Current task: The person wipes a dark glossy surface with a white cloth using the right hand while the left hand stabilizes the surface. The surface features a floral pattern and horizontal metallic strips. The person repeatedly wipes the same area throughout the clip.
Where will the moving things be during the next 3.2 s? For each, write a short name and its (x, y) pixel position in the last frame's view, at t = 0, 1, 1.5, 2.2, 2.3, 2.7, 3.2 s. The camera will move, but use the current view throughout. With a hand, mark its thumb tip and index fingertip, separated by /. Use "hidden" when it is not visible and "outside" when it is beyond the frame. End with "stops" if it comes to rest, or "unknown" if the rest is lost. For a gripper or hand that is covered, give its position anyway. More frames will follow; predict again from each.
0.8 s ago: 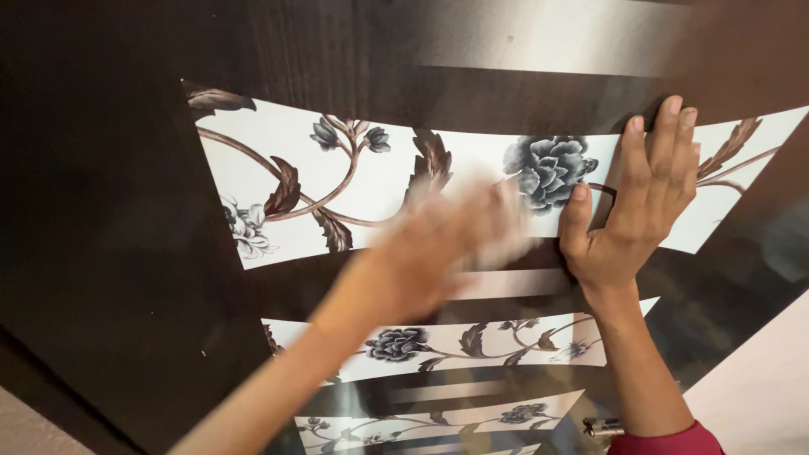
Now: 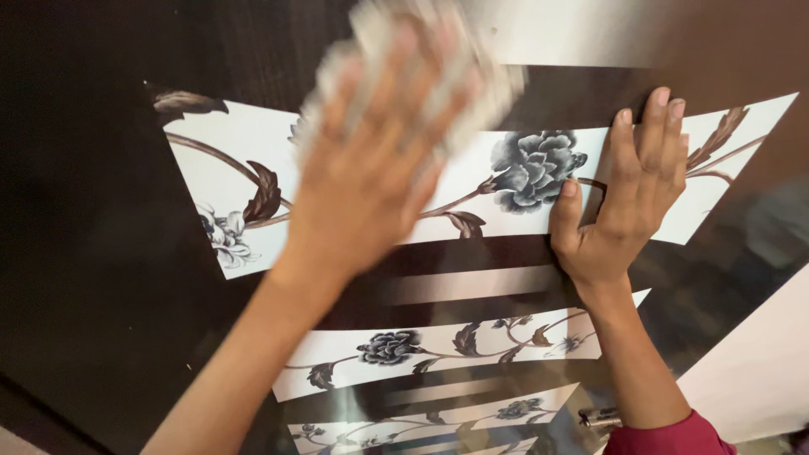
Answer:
white cloth: (411, 82) (497, 276) (491, 105) (339, 77) (431, 158) (450, 224) (475, 302)
left hand: (437, 177)/(470, 103) (493, 294)/(533, 251) (503, 185)/(534, 110) (417, 141)/(404, 57) (440, 229)/(452, 170) (442, 249)/(480, 202) (470, 315)/(519, 286)

